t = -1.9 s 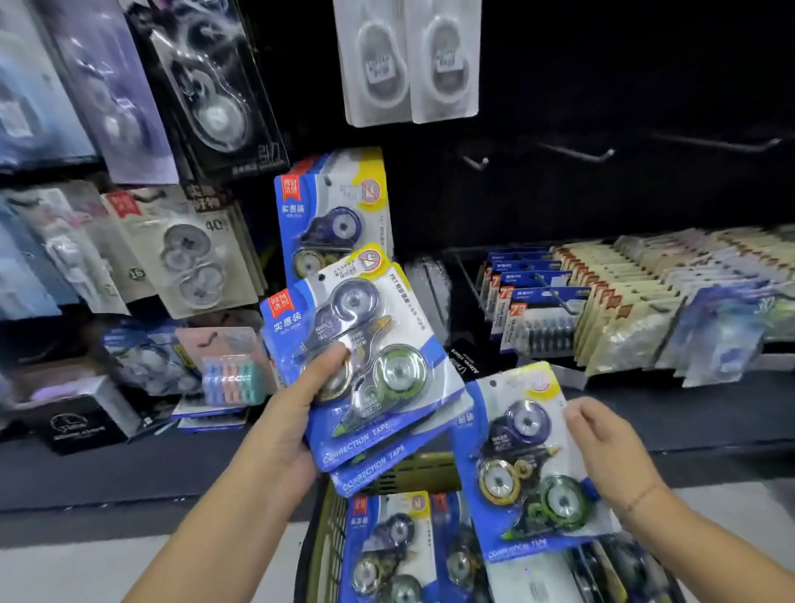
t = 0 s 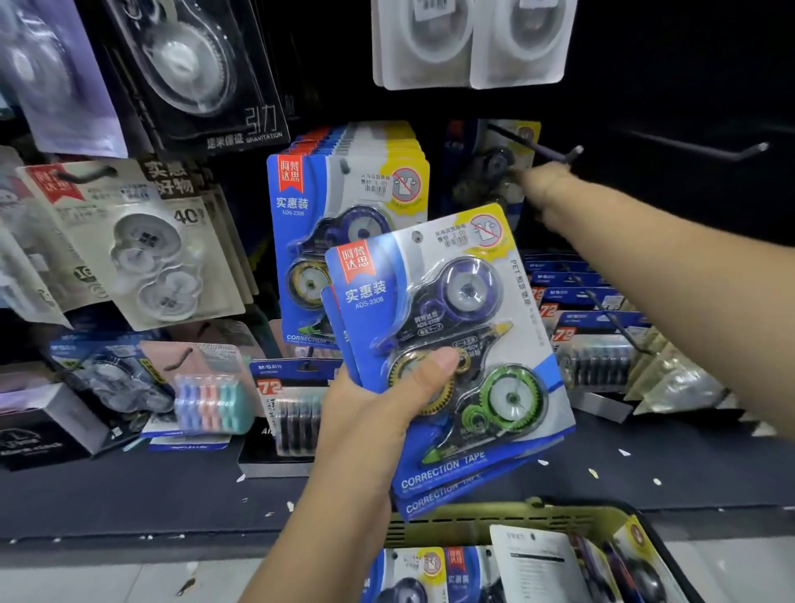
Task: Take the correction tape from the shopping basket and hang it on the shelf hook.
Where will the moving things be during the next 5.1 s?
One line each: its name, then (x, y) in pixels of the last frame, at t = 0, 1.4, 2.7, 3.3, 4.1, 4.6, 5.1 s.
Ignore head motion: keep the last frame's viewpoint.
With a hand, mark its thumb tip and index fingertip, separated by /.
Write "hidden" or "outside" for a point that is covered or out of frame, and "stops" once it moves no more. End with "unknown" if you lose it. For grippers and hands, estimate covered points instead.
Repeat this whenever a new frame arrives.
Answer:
blue correction tape pack: (450, 348) (626, 276) (581, 259) (493, 177) (487, 172) stops
blue correction tape pack: (460, 489) (409, 469) (396, 455) (369, 397) (479, 548) (769, 385) (655, 271)
blue correction tape pack: hidden (257, 340) (265, 333) (282, 324) (330, 352) (381, 398) (376, 395)
left hand: (458, 373)/(424, 328) (363, 401)/(339, 360) (373, 397)/(344, 356) (378, 386)/(355, 348) (435, 417)/(398, 369) (320, 370)/(342, 380) (317, 365)/(339, 369)
right hand: (509, 166)/(537, 169) (633, 296)/(654, 275) (598, 273)/(618, 258) (508, 177)/(545, 185) (530, 410)/(511, 384) (623, 301)/(641, 299) (616, 229)/(628, 224)

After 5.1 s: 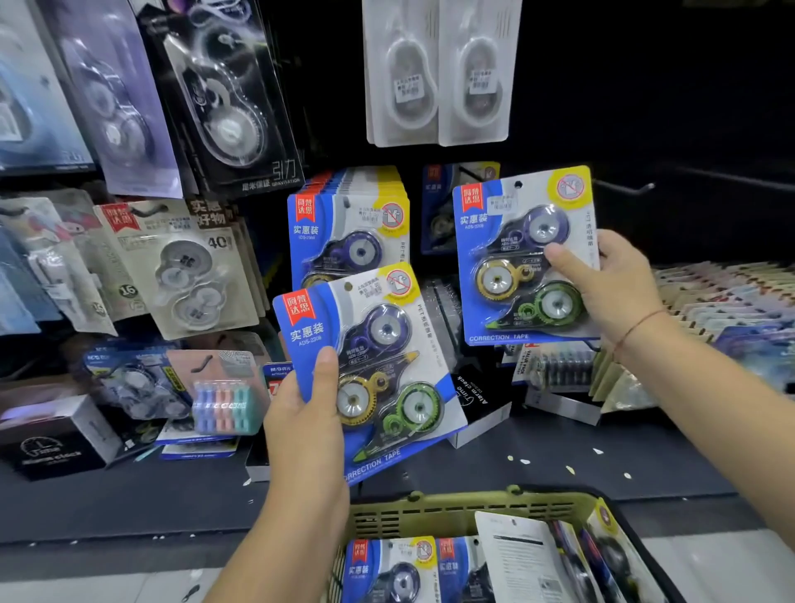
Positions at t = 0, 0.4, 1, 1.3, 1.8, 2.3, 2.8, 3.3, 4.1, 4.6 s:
blue correction tape pack: (527, 257) (497, 260) (461, 214) (465, 201) (465, 201) (465, 201) (465, 201) hidden hidden hidden
blue correction tape pack: (371, 370) (365, 350) (369, 336) (384, 345) (482, 385) (551, 267) (508, 247) (459, 214) (471, 286) (471, 286)
left hand: (327, 347)/(343, 352) (324, 332)/(340, 338) (339, 330)/(354, 329) (352, 334)/(365, 333) (432, 363)/(441, 362) (395, 243)/(368, 195) (401, 240)/(372, 191) (403, 243)/(372, 194) (337, 531)/(292, 512) outside
right hand: (547, 245)/(557, 241) (535, 251)/(541, 250) (473, 205)/(496, 220) (480, 228)/(504, 237) (506, 384)/(485, 367) (565, 255)/(566, 264) (527, 236)/(524, 256) (472, 209)/(487, 230) outside outside

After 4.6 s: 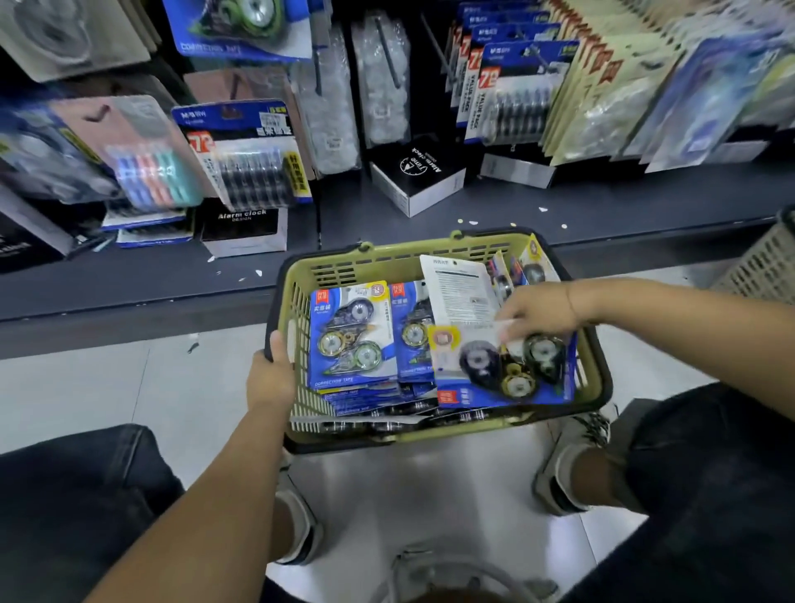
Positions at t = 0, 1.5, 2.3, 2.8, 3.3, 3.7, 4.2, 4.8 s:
blue correction tape pack: (501, 364) (271, 269) (260, 288) (329, 359) (340, 366) (326, 362) hidden hidden
blue correction tape pack: hidden (387, 238) (320, 285) (341, 289) (356, 356) (342, 355) (336, 273) (326, 123)
blue correction tape pack: hidden hidden (456, 295) (431, 239) (358, 286) (340, 281) (343, 122) outside
blue correction tape pack: hidden hidden hidden (470, 333) (470, 333) (475, 271) outside outside
left hand: (272, 333)/(276, 358) (275, 248)/(290, 253) (301, 264)/(298, 272) (335, 266)/(338, 275) (346, 266)/(340, 278) (323, 254)/(315, 268) (314, 89)/(314, 93) outside
right hand: (500, 339)/(516, 342) (439, 252)/(423, 261) (428, 321)/(469, 288) (474, 242)/(459, 246) (422, 272)/(418, 271) (480, 294)/(485, 303) (575, 8)/(555, 5) outside

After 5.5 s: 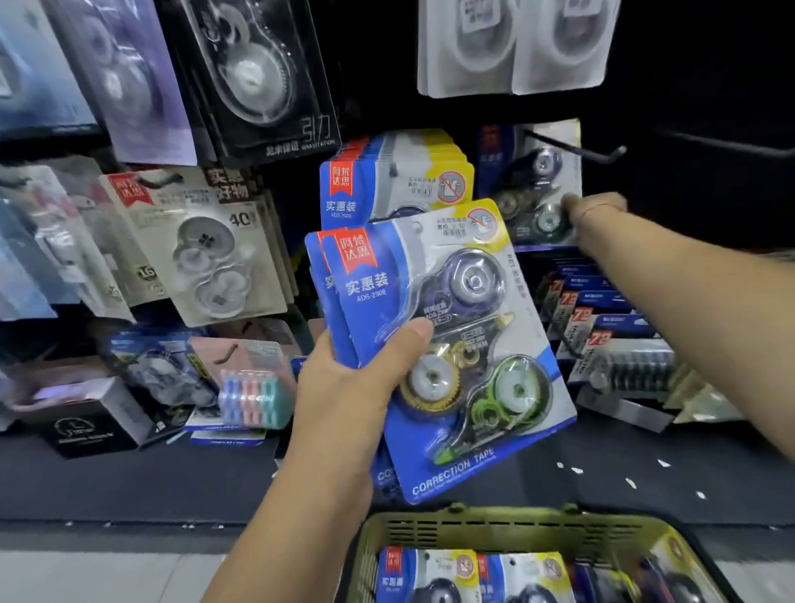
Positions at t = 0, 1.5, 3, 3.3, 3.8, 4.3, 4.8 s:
blue correction tape pack: hidden hidden outside (471, 444) (452, 444) (441, 437) (458, 438)
blue correction tape pack: (329, 298) (434, 366) (521, 436) (569, 457) (669, 275) (615, 249) (554, 208)
blue correction tape pack: (447, 348) (745, 264) (599, 195) (599, 195) (599, 195) (599, 195) hidden
blue correction tape pack: (530, 184) (559, 182) hidden hidden hidden hidden hidden
left hand: (422, 334)/(413, 314) (457, 395)/(421, 355) (543, 457)/(501, 407) (567, 473)/(534, 425) (409, 371)/(423, 372) (403, 372)/(411, 374) (422, 372)/(431, 377)
right hand: (564, 197)/(580, 204) (691, 301)/(726, 284) (639, 443)/(597, 433) (628, 509)/(591, 467) (702, 318)/(705, 297) (649, 271)/(645, 261) (574, 221)/(597, 247)

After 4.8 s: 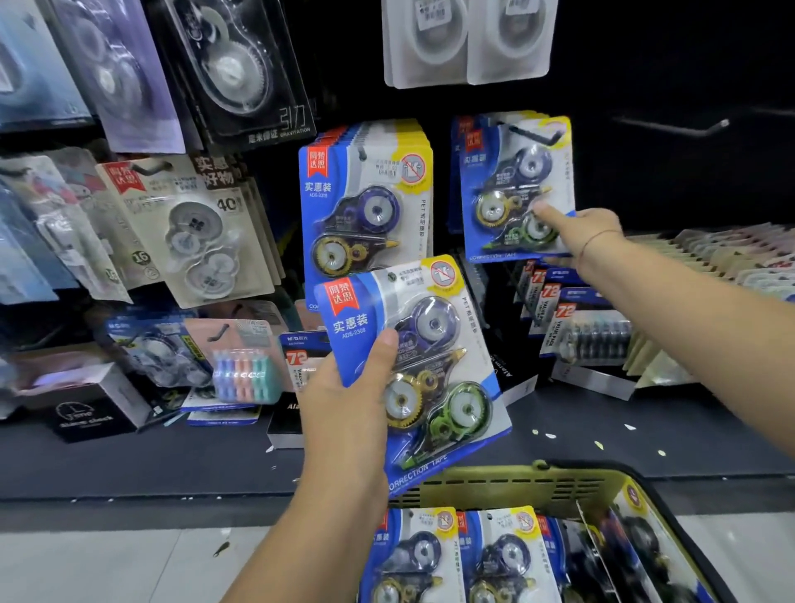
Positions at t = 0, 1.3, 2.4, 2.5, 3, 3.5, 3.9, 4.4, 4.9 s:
blue correction tape pack: (412, 370) hidden (526, 183) (514, 179) (579, 337) stops
blue correction tape pack: (517, 189) (527, 131) hidden hidden hidden hidden hidden hidden hidden
blue correction tape pack: hidden hidden hidden hidden hidden hidden outside outside (547, 578)
blue correction tape pack: hidden hidden hidden hidden hidden hidden hidden outside (554, 473)
left hand: (389, 327)/(397, 331) (415, 222)/(373, 160) (417, 221)/(382, 155) (416, 221)/(381, 155) (403, 402)/(368, 356) (343, 568)/(328, 596) (341, 565)/(324, 595) (339, 568)/(322, 594) (505, 565)/(442, 498)
right hand: (532, 199)/(553, 223) (601, 289)/(604, 283) (537, 196)/(552, 223) (528, 187)/(541, 212) (554, 373)/(560, 382) outside outside outside/(539, 600) (568, 474)/(568, 475)

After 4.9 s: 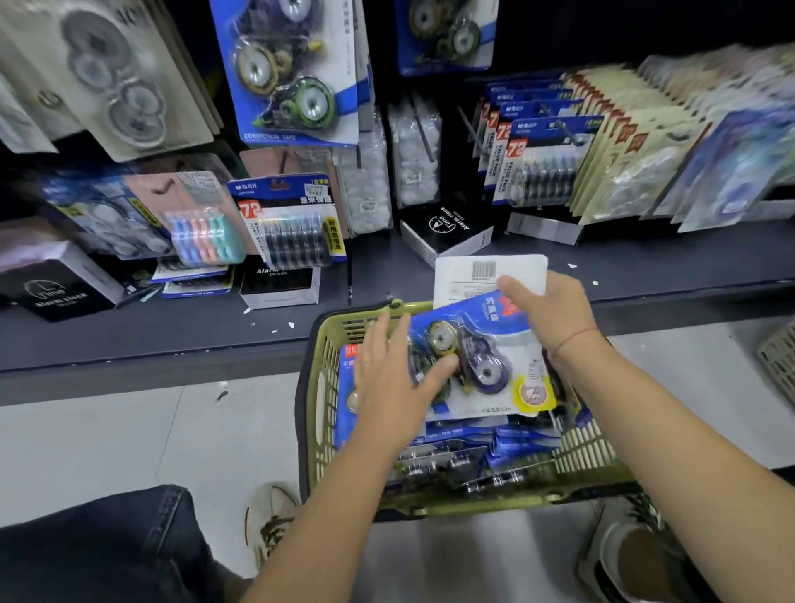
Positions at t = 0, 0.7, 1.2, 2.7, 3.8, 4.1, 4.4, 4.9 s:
blue correction tape pack: (478, 357) (486, 424) (421, 350) (285, 362) (226, 352) (228, 374) (233, 370) (240, 375)
blue correction tape pack: (488, 280) (464, 317) (479, 350) (359, 367) (351, 377) (366, 383) (370, 378) (374, 383)
blue correction tape pack: hidden hidden hidden (485, 469) (294, 340) (296, 354) (302, 353) (310, 356)
left hand: (441, 343)/(394, 310) (459, 437)/(444, 434) (433, 376)/(414, 352) (344, 362)/(346, 362) (293, 338)/(284, 334) (294, 350)/(289, 350) (302, 348)/(296, 355) (308, 351)/(302, 358)
right hand: (498, 277)/(500, 281) (484, 297)/(484, 298) (463, 282)/(468, 281) (494, 465)/(499, 469) (445, 392)/(451, 386) (449, 475)/(439, 440) (442, 477)/(439, 450) (430, 457)/(434, 455)

